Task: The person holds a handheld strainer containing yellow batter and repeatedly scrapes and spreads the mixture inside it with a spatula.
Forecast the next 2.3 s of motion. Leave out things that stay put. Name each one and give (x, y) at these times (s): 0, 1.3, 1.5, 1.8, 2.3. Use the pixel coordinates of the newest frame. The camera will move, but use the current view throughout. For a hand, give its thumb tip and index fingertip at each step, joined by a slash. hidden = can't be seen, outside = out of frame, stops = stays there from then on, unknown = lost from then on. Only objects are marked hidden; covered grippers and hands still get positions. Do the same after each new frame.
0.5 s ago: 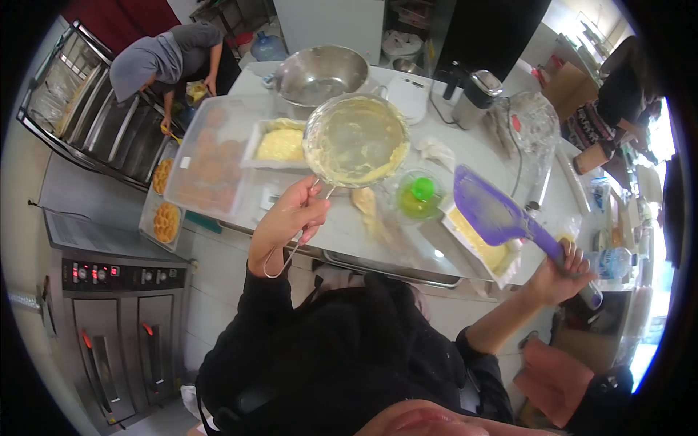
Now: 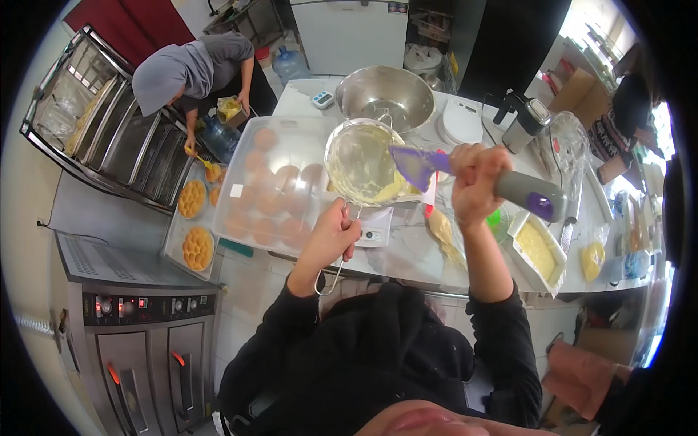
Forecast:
round metal mesh strainer: (364, 163) (348, 137) (350, 144) (354, 148) (362, 153)
purple spatula with gray handle: (445, 163) (482, 216) (495, 202) (485, 172) (474, 194)
left hand: (360, 223)/(354, 217) (315, 183)/(306, 177) (306, 187)/(300, 180) (310, 190)/(303, 181) (322, 198)/(314, 190)
right hand: (502, 155)/(476, 170) (514, 255)/(495, 244) (531, 231)/(520, 225) (516, 188)/(505, 186) (500, 204)/(488, 203)

